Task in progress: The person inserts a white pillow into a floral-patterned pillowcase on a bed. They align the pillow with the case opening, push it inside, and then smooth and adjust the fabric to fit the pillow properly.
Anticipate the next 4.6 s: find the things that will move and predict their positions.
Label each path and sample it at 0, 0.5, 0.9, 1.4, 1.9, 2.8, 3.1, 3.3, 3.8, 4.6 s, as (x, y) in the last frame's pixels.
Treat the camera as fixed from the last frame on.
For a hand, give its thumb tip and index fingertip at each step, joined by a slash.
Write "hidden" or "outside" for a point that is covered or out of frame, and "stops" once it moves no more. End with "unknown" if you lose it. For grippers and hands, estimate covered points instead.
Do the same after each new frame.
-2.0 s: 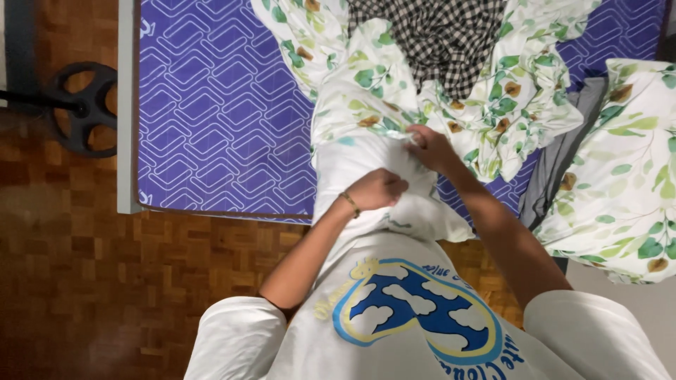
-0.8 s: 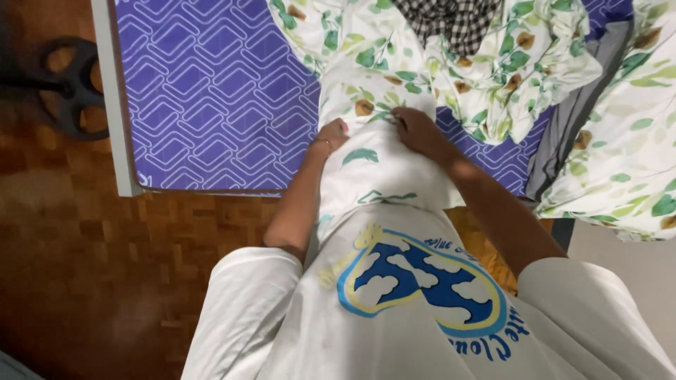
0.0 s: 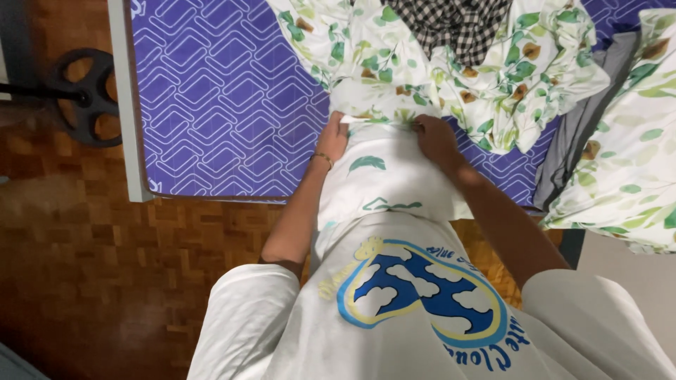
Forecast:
white pillow with teal feather print: (382, 171) (384, 182) (383, 188) (388, 175) (387, 181) (380, 177) (378, 175) (376, 176) (379, 187) (387, 138)
floral pillowcase: (382, 97) (383, 108) (380, 108) (382, 99) (371, 95) (360, 87) (358, 87) (357, 86) (358, 98) (362, 26)
left hand: (343, 123)/(345, 122) (335, 142)/(337, 134) (323, 146)/(326, 132) (339, 138)/(343, 132) (352, 147)/(358, 139) (340, 139)/(343, 135) (333, 142)/(334, 138) (332, 134)/(336, 132) (334, 153)/(334, 150) (367, 112)/(363, 124)
right hand: (413, 128)/(411, 125) (419, 153)/(415, 146) (426, 159)/(420, 158) (412, 135)/(410, 123) (395, 151)/(394, 143) (386, 153)/(388, 153) (379, 145)/(380, 139) (373, 147)/(373, 138) (386, 165)/(383, 162) (391, 86)/(398, 66)

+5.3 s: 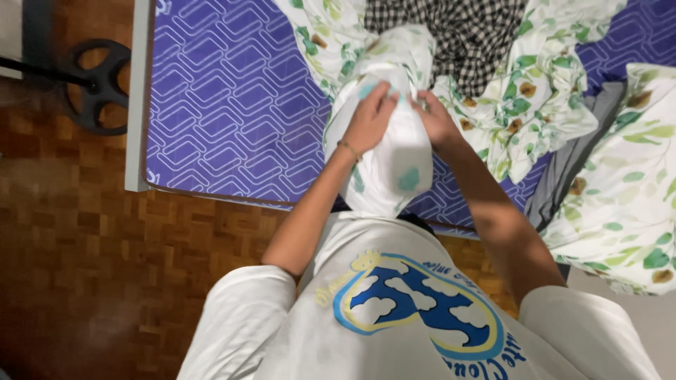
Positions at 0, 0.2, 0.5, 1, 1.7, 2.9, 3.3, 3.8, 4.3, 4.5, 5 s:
white pillow with teal feather print: (389, 148) (388, 170) (385, 170) (384, 169) (384, 188) (375, 195) (380, 189) (368, 201) (372, 204) (398, 207) (400, 208)
floral pillowcase: (391, 58) (389, 78) (390, 72) (393, 78) (385, 97) (370, 102) (375, 98) (365, 104) (369, 104) (381, 108) (372, 110)
left hand: (396, 98)/(390, 105) (395, 142)/(388, 145) (387, 158)/(378, 161) (367, 120)/(366, 111) (352, 172)/(343, 168) (345, 158)/(345, 147) (352, 157)/(359, 154) (345, 156)/(353, 151) (344, 161)/(354, 161) (354, 199)/(372, 193) (364, 203)/(374, 199)
right hand: (407, 105)/(410, 99) (405, 136)/(410, 132) (412, 125)/(419, 118) (402, 129)/(399, 124) (403, 148)/(399, 137) (399, 173)/(395, 163) (409, 158)/(403, 152) (397, 180)/(390, 172) (394, 185)/(387, 178) (401, 161)/(396, 150) (399, 171)/(395, 165)

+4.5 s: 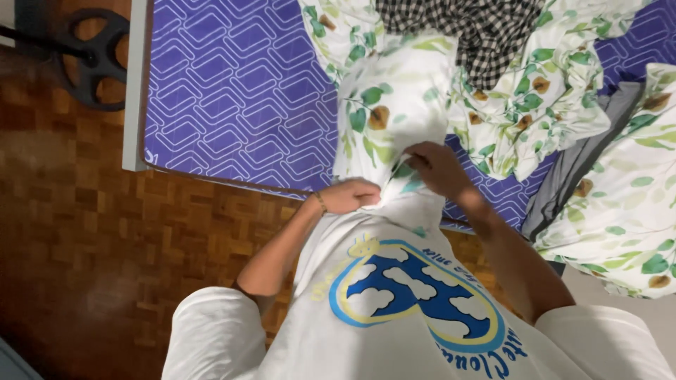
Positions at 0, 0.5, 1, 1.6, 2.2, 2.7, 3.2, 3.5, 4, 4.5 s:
white pillow with teal feather print: (404, 209) (406, 211) (394, 192) (384, 141) (392, 186) (396, 192) (390, 198) (395, 190) (394, 190) (379, 186)
floral pillowcase: (393, 108) (384, 109) (397, 103) (413, 67) (408, 114) (405, 115) (402, 123) (405, 116) (398, 115) (388, 119)
left hand: (358, 198)/(376, 194) (369, 203)/(379, 200) (374, 159)/(379, 159) (348, 93)/(351, 94) (365, 145)/(367, 135) (367, 133)/(371, 131) (354, 148)/(344, 142) (368, 145)/(359, 150) (366, 147)/(357, 146) (328, 144)/(324, 137)
right hand: (410, 163)/(405, 152) (408, 173)/(403, 167) (396, 168)/(394, 148) (447, 87)/(438, 68) (453, 162)/(451, 143) (433, 158)/(434, 148) (419, 180)/(420, 180) (397, 157)/(398, 143) (393, 143)/(391, 142) (421, 160)/(421, 150)

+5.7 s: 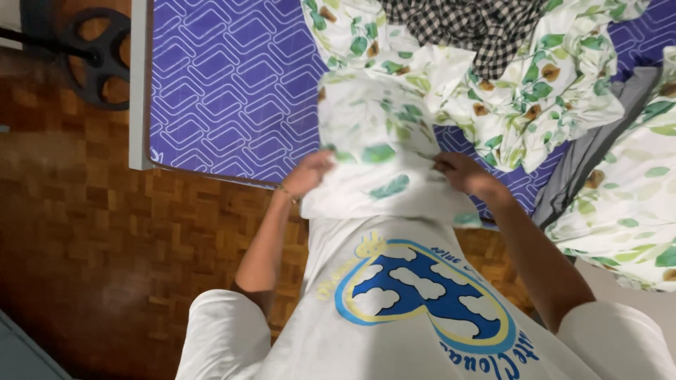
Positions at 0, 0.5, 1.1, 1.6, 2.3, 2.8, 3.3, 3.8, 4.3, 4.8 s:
white pillow with teal feather print: (382, 192) (367, 198) (386, 190) (383, 167) (369, 124) (391, 141) (389, 148) (384, 177) (382, 198) (396, 183)
floral pillowcase: (375, 118) (366, 132) (390, 122) (369, 103) (363, 24) (393, 42) (393, 49) (381, 70) (381, 87) (379, 85)
left hand: (335, 169)/(338, 162) (324, 167)/(334, 158) (361, 153)/(363, 145) (349, 153)/(346, 151) (416, 127)/(405, 103) (386, 127)/(398, 124) (378, 92)/(374, 80) (374, 120)/(374, 116) (375, 155)/(379, 154) (380, 157)/(388, 156)
right hand: (443, 175)/(429, 170) (439, 191)/(435, 193) (389, 168)/(389, 135) (387, 122)/(381, 105) (424, 104)/(421, 105) (423, 116)/(434, 94) (420, 119)/(424, 117) (428, 152)/(421, 155) (413, 193)/(409, 182) (426, 161)/(424, 135)

